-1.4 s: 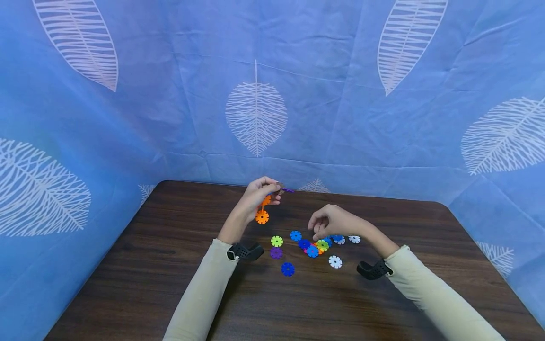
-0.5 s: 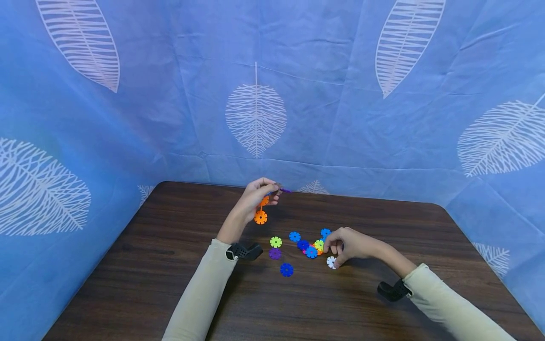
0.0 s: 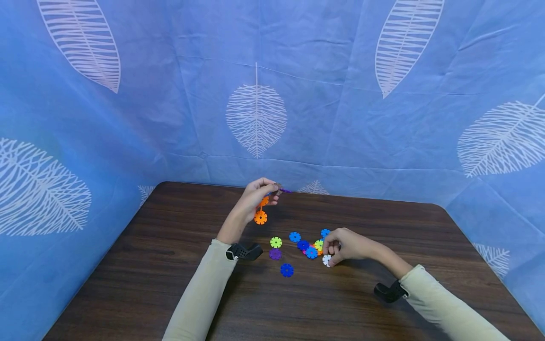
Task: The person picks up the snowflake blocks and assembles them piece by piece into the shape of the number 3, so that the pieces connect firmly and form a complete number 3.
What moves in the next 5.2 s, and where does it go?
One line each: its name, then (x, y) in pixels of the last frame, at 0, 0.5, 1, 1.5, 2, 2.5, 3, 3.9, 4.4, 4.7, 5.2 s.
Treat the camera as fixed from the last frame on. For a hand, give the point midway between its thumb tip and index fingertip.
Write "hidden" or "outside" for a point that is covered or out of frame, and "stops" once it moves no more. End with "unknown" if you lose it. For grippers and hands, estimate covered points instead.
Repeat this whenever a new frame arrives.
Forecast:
white snowflake block: (328, 260) (325, 255) (325, 254) (327, 258) (327, 246) (313, 205) (305, 189) (300, 193) (300, 194) (301, 196) (301, 198)
left hand: (284, 186) (284, 186) (284, 186) (285, 187) (287, 188) (289, 189) (289, 189) (293, 189) (296, 191) stops
right hand: (333, 260) (332, 254) (330, 255) (332, 260) (330, 248) (317, 204) (314, 188) (309, 190) (308, 190) (308, 193) (308, 195)

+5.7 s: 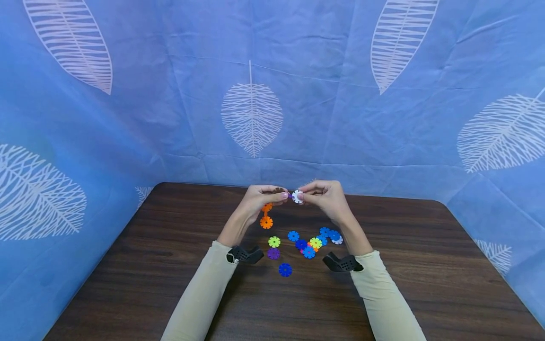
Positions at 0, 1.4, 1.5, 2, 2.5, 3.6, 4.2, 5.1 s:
white snowflake block: (297, 197) (295, 195) (295, 195) (291, 190) (289, 190) (287, 188) stops
light blue snowflake block: (308, 252) (308, 252) (308, 252) (308, 252) (308, 252) (306, 230) (300, 191) (294, 191)
right hand: (304, 194) (303, 190) (303, 190) (302, 204) (314, 242) (314, 229) (308, 190) (300, 192)

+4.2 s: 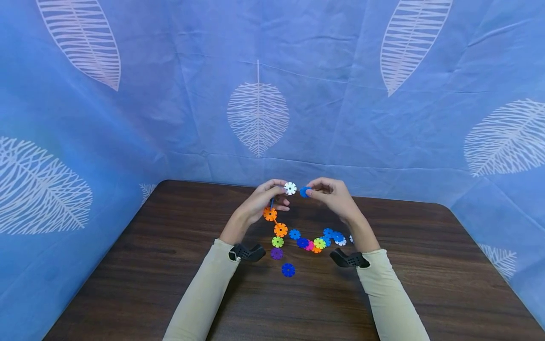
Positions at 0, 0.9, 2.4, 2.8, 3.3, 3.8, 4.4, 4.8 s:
pink snowflake block: (310, 245) (310, 245) (310, 245) (310, 245) (310, 245) (308, 248) (306, 246) (307, 228)
right hand: (313, 190) (305, 192) (302, 191) (306, 207) (317, 243) (318, 247) (313, 244) (314, 224)

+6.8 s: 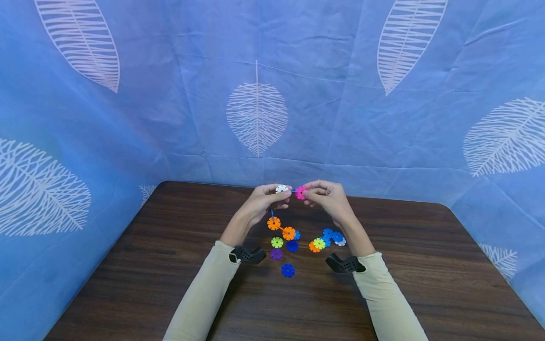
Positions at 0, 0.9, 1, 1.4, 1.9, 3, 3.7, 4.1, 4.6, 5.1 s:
white snowflake block: (283, 189) (284, 193) (284, 193) (284, 192) (279, 195) (271, 193) (272, 194) (274, 197) stops
pink snowflake block: (301, 192) (302, 196) (302, 195) (301, 192) (297, 193) (289, 190) stops
lime green snowflake block: (319, 243) (319, 243) (319, 243) (319, 243) (319, 243) (319, 243) (319, 244) (313, 218) (307, 192) (304, 190)
right hand: (309, 190) (308, 192) (308, 192) (309, 189) (306, 191) (323, 241) (325, 241) (317, 215) (313, 191) (312, 191)

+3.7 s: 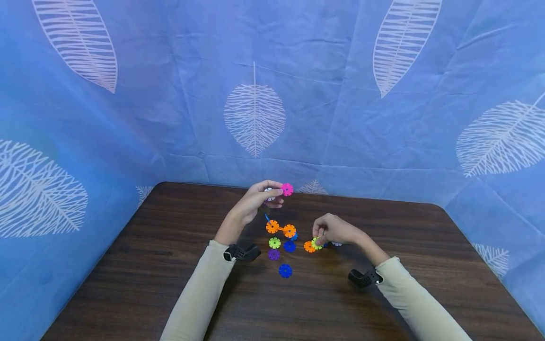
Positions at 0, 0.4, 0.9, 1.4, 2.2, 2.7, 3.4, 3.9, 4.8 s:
white snowflake block: (270, 194) (271, 197) (272, 199) (272, 200) (273, 200) (275, 201) (273, 206) stops
lime green snowflake block: (316, 243) (310, 218) (304, 193) (301, 191) (299, 191) (299, 191) (296, 194) stops
right hand: (322, 241) (314, 216) (311, 191) (309, 191) (307, 192) (307, 192) (304, 193) (303, 195) (299, 197)

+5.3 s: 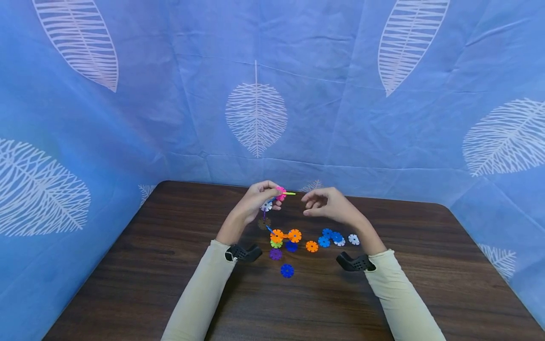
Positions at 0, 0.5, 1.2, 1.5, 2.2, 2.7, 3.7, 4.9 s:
orange snowflake block: (312, 246) (312, 246) (311, 246) (312, 246) (309, 211) (305, 193) (300, 197) (301, 197)
right hand: (309, 208) (318, 238) (316, 248) (317, 247) (313, 210) (313, 191) (307, 193) (307, 193)

